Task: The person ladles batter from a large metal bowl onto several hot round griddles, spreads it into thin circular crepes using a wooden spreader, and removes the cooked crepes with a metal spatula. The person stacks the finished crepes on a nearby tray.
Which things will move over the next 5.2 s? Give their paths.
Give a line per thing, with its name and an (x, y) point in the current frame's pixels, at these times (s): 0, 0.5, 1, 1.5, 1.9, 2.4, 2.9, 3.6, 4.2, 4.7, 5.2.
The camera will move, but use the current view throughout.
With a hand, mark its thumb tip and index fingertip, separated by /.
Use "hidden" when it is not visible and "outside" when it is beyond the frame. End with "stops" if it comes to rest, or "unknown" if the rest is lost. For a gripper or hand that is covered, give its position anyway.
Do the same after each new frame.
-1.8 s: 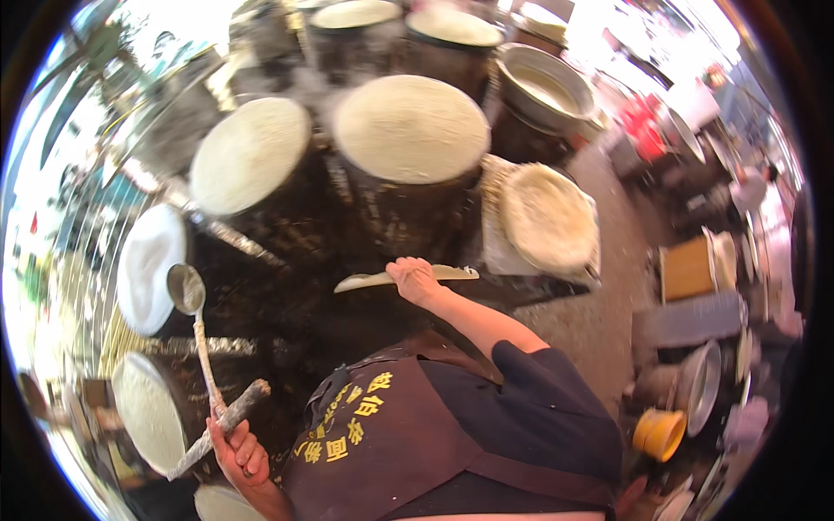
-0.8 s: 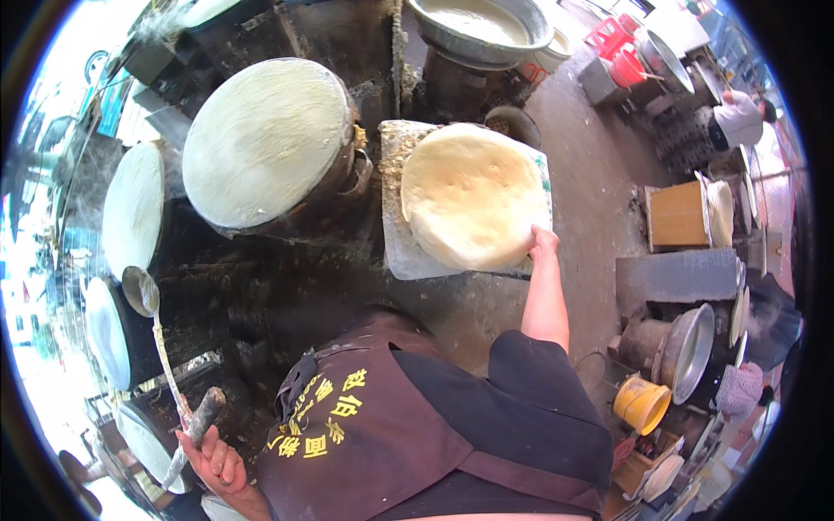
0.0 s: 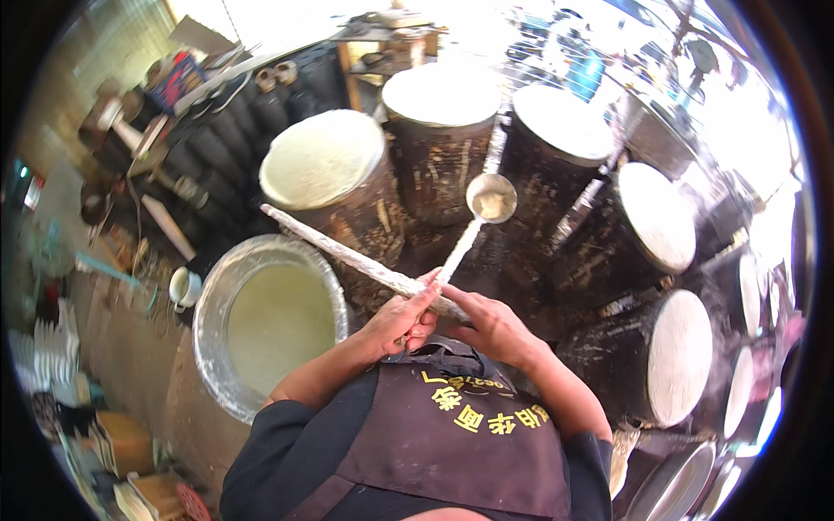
long-handled metal ladle: (467, 241) (299, 345) (312, 342) (327, 353) (263, 329) (277, 324) (353, 157) (581, 112) (560, 43) (502, 44) (417, 20)
flat wooden spreader stick: (367, 266) (356, 237) (378, 262) (376, 319) (341, 294) (325, 273) (415, 195) (608, 148) (603, 162) (597, 155) (598, 144)
left hand: (432, 294)/(439, 278) (310, 378)/(296, 357) (304, 396)/(298, 369) (333, 387)/(336, 376) (293, 402)/(278, 373) (297, 382)/(285, 363) (351, 209)/(343, 189) (564, 129)/(566, 132) (541, 68)/(541, 53) (471, 63)/(480, 65) (401, 60)/(405, 60)
right hand: (460, 336)/(452, 292) (411, 312)/(406, 292) (430, 327)/(423, 303) (440, 343)/(420, 323) (434, 321)/(410, 300) (406, 303)/(380, 282) (474, 248)/(464, 222) (607, 205)/(615, 184) (594, 206)/(604, 190) (584, 181)/(594, 170) (587, 169)/(594, 158)

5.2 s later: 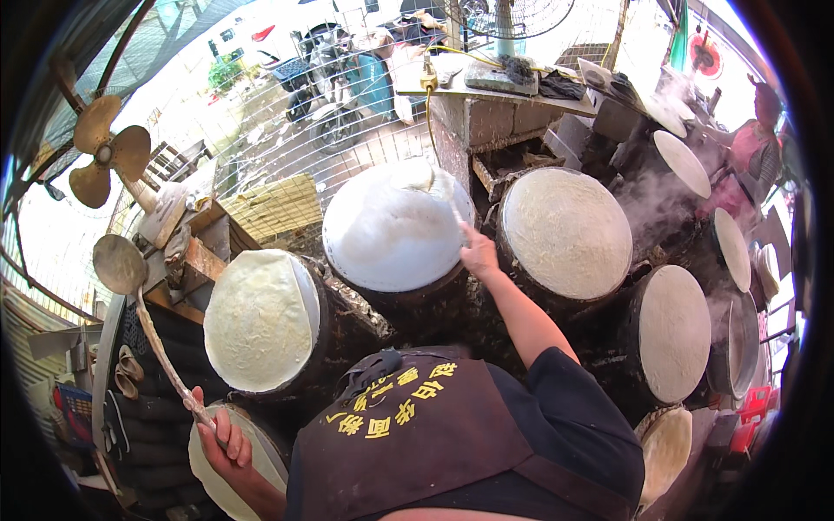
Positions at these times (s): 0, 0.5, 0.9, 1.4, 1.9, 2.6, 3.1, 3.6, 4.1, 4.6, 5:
long-handled metal ladle: (150, 328) (151, 321) (168, 325) (194, 322) (209, 331) (216, 334) (228, 341) (231, 337) (235, 345) (248, 325) (210, 332)
flat wooden spreader stick: (452, 204) (423, 208) (442, 203) (398, 199) (380, 217) (395, 178) (389, 214) (399, 232) (398, 236) (453, 247) (346, 273)
left hand: (194, 421)/(193, 389) (203, 421)/(197, 388) (226, 426)/(219, 395) (258, 426)/(249, 397) (271, 433)/(264, 404) (283, 433)/(274, 405) (296, 437)/(285, 406) (310, 433)/(296, 404) (321, 444)/(305, 414) (314, 430)/(304, 399) (267, 447)/(262, 410)
right hand: (461, 250)/(459, 225) (440, 246)/(434, 225) (450, 232)/(441, 211) (436, 234)/(420, 216) (430, 236)/(411, 222) (432, 207)/(420, 196) (441, 213)/(420, 211) (447, 213)/(430, 215) (458, 200)/(444, 203) (522, 227)/(508, 224) (389, 317)/(380, 296)

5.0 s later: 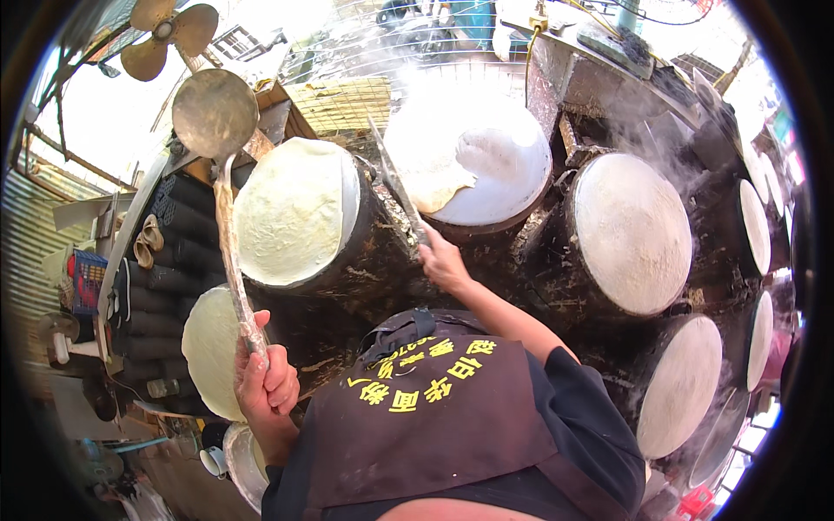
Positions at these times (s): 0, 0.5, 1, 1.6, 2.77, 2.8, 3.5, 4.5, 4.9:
long-handled metal ladle: (225, 215) (245, 224) (260, 222) (295, 203) (334, 177) (337, 175) (342, 183) (369, 218) (401, 204)
flat wooden spreader stick: (397, 185) (482, 221) (488, 220) (517, 183) (533, 154) (527, 155) (510, 156) (473, 157) (498, 176)
left hand: (251, 352)/(259, 310) (243, 339)/(259, 303) (257, 336)/(270, 300) (286, 337)/(297, 295) (311, 325)/(322, 285) (312, 325)/(325, 284) (315, 324)/(334, 284) (329, 339)/(349, 305) (359, 282)/(383, 265)
right hand: (427, 245)/(426, 221) (494, 283)/(497, 260) (506, 291)/(508, 266) (541, 242)/(542, 219) (533, 192)/(536, 173) (529, 189)/(531, 170) (514, 210)/(515, 186) (513, 199)/(500, 175) (533, 208)/(516, 189)

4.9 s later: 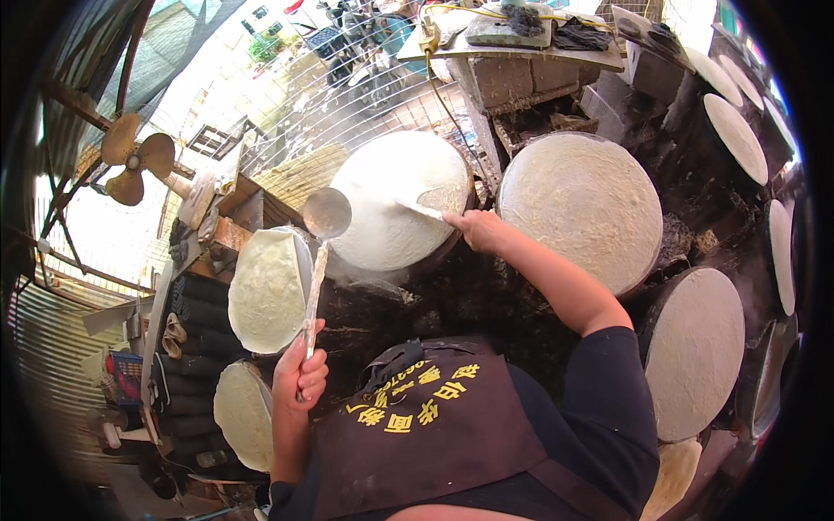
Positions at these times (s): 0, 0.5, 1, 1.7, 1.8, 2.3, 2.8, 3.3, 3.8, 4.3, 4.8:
long-handled metal ladle: (318, 274) (361, 249) (316, 284) (282, 396) (268, 412) (271, 500) outside outside outside (303, 516) outside
flat wooden spreader stick: (425, 211) (433, 255) (428, 225) (317, 357) (244, 419) outside outside outside outside outside outside
thin round crepe: (246, 415) (246, 415) (246, 415) (246, 415) (246, 415) (246, 415) (253, 421) (221, 425) (243, 285) (266, 291) (253, 299)
left hand: (299, 341)/(319, 324) (378, 278)/(373, 279) (310, 349)/(320, 328) (294, 440)/(298, 417) (280, 457)/(289, 433) outside/(299, 515) outside outside outside outside outside
right hand: (468, 228)/(447, 216) (461, 308)/(457, 278) (472, 281)/(459, 256) (357, 375)/(327, 361) (325, 421)/(293, 414) (295, 434)/(283, 421) (256, 379)/(266, 366) (210, 387)/(207, 380) (285, 236)/(284, 223) (315, 257)/(319, 238) (272, 348)/(255, 333)

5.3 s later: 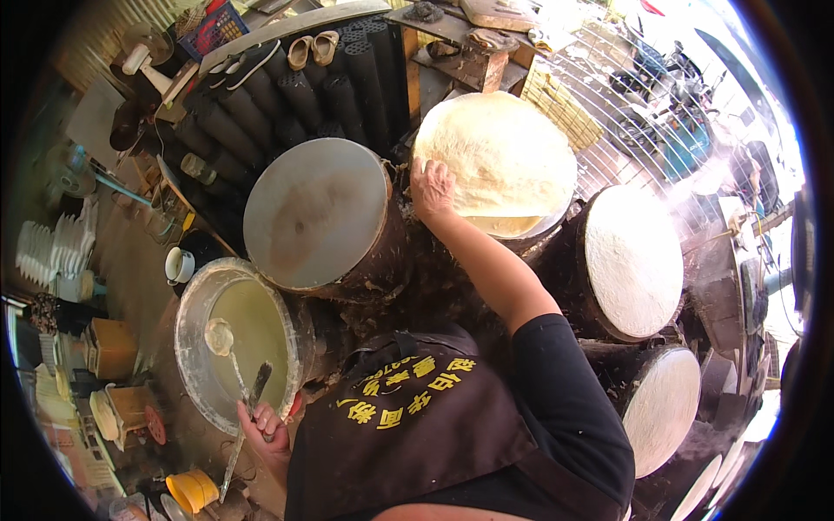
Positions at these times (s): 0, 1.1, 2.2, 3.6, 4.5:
long-handled metal ladle: (236, 369) (345, 302) outside (236, 365) (271, 395)
flat wooden spreader stick: (244, 430) (248, 336) outside (307, 393) (311, 406)
thin round crepe: (496, 155) (502, 464) outside hidden hidden
thin round crepe: (502, 227) (509, 441) outside hidden hidden
left hand: (235, 401)/(253, 414) (256, 334)/(287, 319) outside (238, 403)/(231, 381) (265, 421)/(270, 404)
right hand: (421, 178)/(424, 167) (518, 457)/(523, 447) outside (325, 469)/(330, 453) (342, 470)/(342, 452)

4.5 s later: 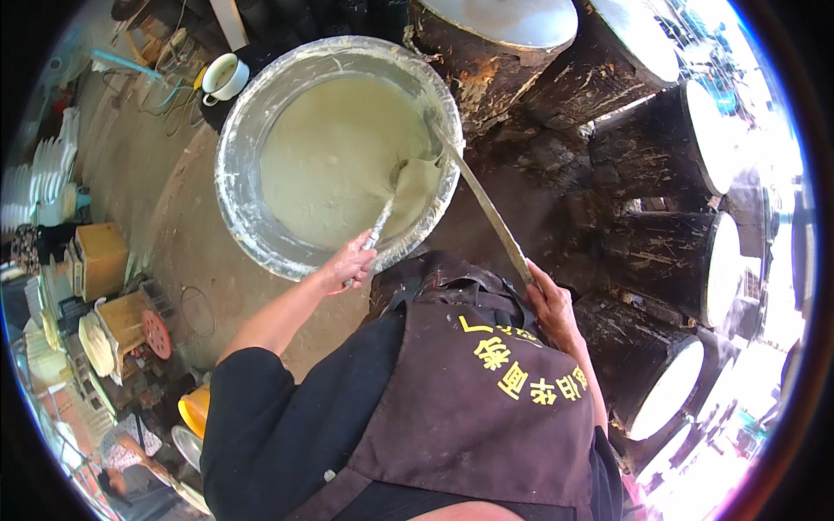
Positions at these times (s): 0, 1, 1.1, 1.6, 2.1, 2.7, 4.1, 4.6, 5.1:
long-handled metal ladle: (386, 212) (337, 185) (361, 187) (392, 96) outside outside (327, 20) (364, 18) (384, 45)
flat wooden spreader stick: (482, 202) (453, 172) (454, 135) (477, 150) (587, 26) (565, 19) outside outside outside
left hand: (376, 252)/(376, 231) (356, 300)/(343, 256) (364, 278)/(360, 241) (383, 181)/(379, 145) (547, 17)/(537, 6) outside (350, 124)/(346, 99) (438, 133)/(408, 108) (479, 154)/(441, 130)
right hand: (529, 288)/(528, 260) (540, 239)/(520, 203) (530, 218)/(513, 179) (543, 203)/(532, 169) (613, 106)/(614, 73) (586, 82)/(581, 55) (526, 29)/(509, 8) (541, 11)/outside outside

